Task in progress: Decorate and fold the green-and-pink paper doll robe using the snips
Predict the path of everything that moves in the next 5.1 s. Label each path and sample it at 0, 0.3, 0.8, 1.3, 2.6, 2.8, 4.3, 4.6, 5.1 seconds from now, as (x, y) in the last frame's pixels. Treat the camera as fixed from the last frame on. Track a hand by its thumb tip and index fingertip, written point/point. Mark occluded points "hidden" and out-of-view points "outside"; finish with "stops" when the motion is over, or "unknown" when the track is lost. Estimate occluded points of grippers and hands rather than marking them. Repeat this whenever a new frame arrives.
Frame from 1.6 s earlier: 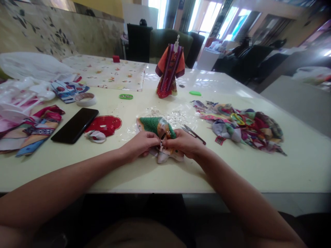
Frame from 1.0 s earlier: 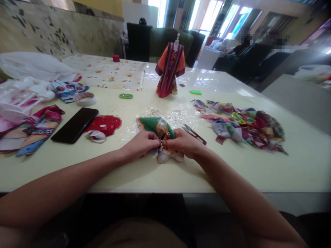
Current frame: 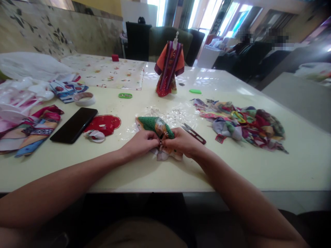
green-and-pink doll robe: (160, 134) (160, 134) (160, 135) (160, 133) (161, 131) (162, 131) (165, 130) stops
left hand: (159, 142)/(158, 146) (159, 144)/(158, 146) (159, 145)/(157, 146) (160, 141)/(158, 142) (161, 138)/(158, 140) (161, 136)/(159, 139) (163, 135)/(156, 139) (163, 132)/(157, 137) (152, 121)/(148, 122)
right hand: (164, 145)/(163, 145) (164, 145)/(163, 146) (163, 146)/(162, 146) (162, 143)/(163, 143) (161, 138)/(163, 139) (162, 139)/(165, 140) (162, 136)/(161, 132) (162, 136)/(161, 133) (169, 119)/(162, 125)

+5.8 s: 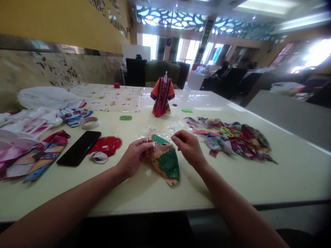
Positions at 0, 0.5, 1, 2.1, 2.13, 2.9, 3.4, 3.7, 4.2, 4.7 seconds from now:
left hand: (154, 144)/(151, 147) (160, 153)/(159, 155) (160, 155)/(161, 156) (160, 156)/(158, 158) (160, 156)/(158, 158) (159, 156)/(162, 156) (159, 158)/(163, 156) (159, 158)/(163, 156) (158, 158)/(160, 157) (158, 157)/(158, 157)
right hand: (172, 137)/(173, 141) (160, 154)/(163, 159) (161, 155)/(164, 161) (161, 155)/(164, 163) (161, 155)/(164, 163) (161, 155)/(166, 164) (159, 155)/(164, 163) (159, 156)/(163, 163) stops

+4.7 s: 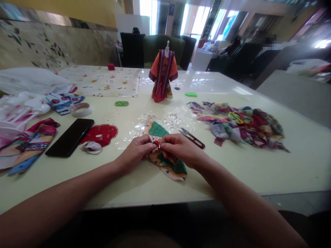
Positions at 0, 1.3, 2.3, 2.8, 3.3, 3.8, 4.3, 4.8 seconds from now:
left hand: (156, 147)/(157, 147) (158, 145)/(159, 146) (157, 149)/(155, 152) (157, 150)/(160, 151) (155, 150)/(150, 155) (156, 149)/(154, 155) (156, 147)/(151, 152) (156, 148)/(154, 153)

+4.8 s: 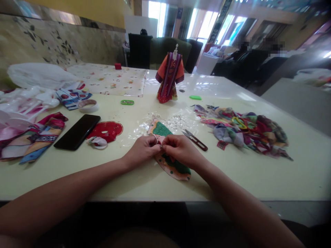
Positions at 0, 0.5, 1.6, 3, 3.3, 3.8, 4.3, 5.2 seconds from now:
green-and-pink doll robe: (166, 152) (166, 152) (167, 152) (167, 152) (168, 152) (169, 152) (171, 154) (164, 139)
left hand: (161, 147)/(158, 152) (162, 148)/(159, 153) (163, 148)/(164, 152) (161, 146)/(158, 152) (161, 145)/(157, 152) (159, 143)/(156, 148) (158, 147)/(159, 147) (166, 148)/(177, 152)
right hand: (164, 148)/(165, 151) (166, 149)/(164, 151) (165, 149)/(165, 150) (166, 147)/(166, 147) (168, 145)/(169, 145) (177, 133)/(180, 133) (187, 164)/(186, 163) (170, 168)/(169, 171)

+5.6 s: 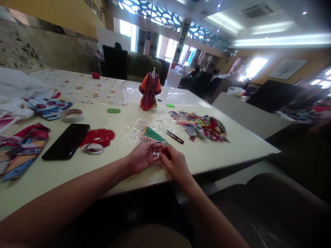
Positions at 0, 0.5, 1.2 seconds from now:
right hand: (162, 154)/(161, 153) (158, 153)/(156, 154) (157, 160)/(156, 162)

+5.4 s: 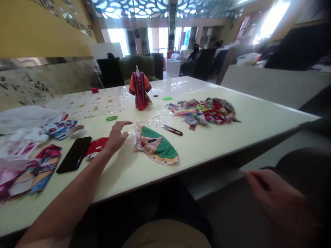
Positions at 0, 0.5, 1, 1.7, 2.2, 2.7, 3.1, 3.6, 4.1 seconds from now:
green-and-pink doll robe: (156, 145) (155, 144) (159, 145) (158, 152) (154, 152) stops
left hand: (129, 132)/(133, 124) (138, 143)/(139, 143) (137, 150)/(139, 150) (144, 152)/(144, 140) (150, 159)/(146, 140) (154, 162)/(150, 143) (142, 141)/(141, 133) (127, 130)/(126, 129) (130, 129)/(128, 128)

